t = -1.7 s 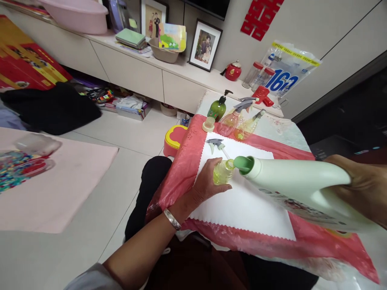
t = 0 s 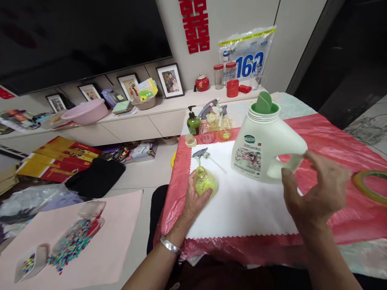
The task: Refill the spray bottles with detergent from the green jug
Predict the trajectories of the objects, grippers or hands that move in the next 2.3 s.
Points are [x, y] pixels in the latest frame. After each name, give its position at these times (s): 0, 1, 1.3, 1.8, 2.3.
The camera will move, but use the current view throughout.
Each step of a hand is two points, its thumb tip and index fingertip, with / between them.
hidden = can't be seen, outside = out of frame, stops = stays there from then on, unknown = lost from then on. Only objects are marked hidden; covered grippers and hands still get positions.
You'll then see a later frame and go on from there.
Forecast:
gray trigger spray head: [202, 154] [202, 142] [228, 124] [203, 150] [201, 170]
right hand: [284, 168]/[300, 152] [203, 146]/[206, 144] [216, 136]/[220, 127] [195, 156]/[195, 145] [202, 176]/[199, 164]

